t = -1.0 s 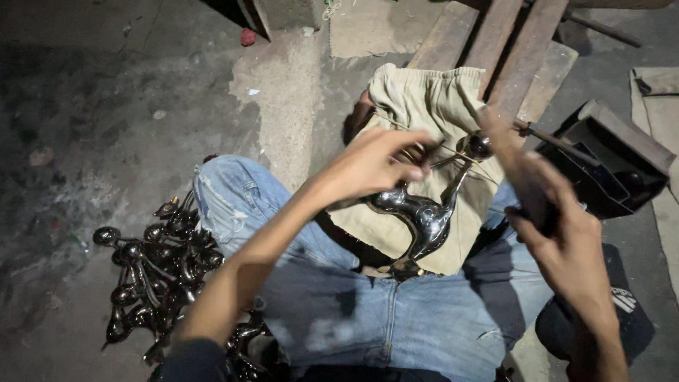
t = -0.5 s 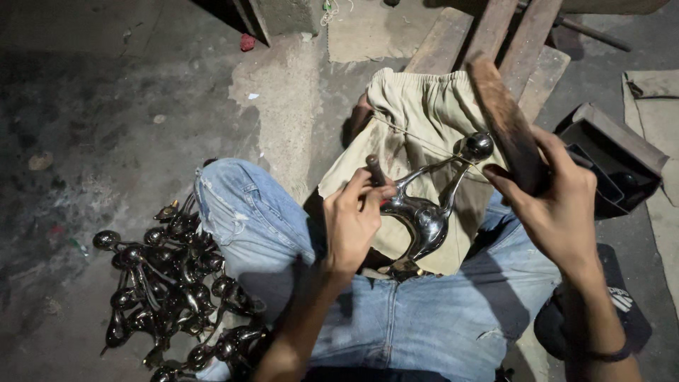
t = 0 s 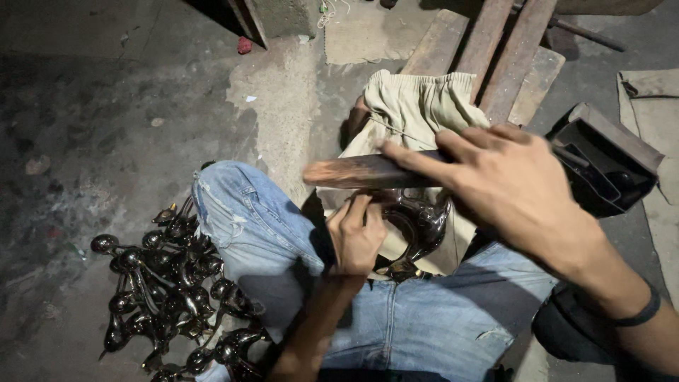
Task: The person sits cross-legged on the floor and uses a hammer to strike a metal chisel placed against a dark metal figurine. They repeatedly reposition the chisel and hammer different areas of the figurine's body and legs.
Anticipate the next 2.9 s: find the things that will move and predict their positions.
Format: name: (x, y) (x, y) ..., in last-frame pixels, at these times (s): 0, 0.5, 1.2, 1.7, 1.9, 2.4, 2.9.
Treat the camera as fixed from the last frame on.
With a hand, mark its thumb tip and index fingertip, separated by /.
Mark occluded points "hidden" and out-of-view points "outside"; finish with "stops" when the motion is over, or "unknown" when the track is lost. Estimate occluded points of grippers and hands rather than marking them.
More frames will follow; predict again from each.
wooden stick hammer: (393, 171) (390, 167) (516, 158) (475, 153) (505, 129) (393, 133) (417, 170)
metal chisel: (363, 199) (357, 200) (425, 172) (420, 170) (408, 167) (384, 176) (363, 199)
left hand: (373, 198)/(379, 189) (372, 199)/(369, 190) (415, 188)/(431, 153) (398, 178)/(420, 155) (390, 177)/(405, 154) (377, 186)/(383, 180) (377, 194)/(378, 188)
right hand: (442, 155)/(390, 128) (469, 165)/(391, 139) (503, 196)/(528, 153) (495, 182)/(506, 122) (489, 161)/(479, 110) (460, 144)/(404, 102) (494, 191)/(435, 140)

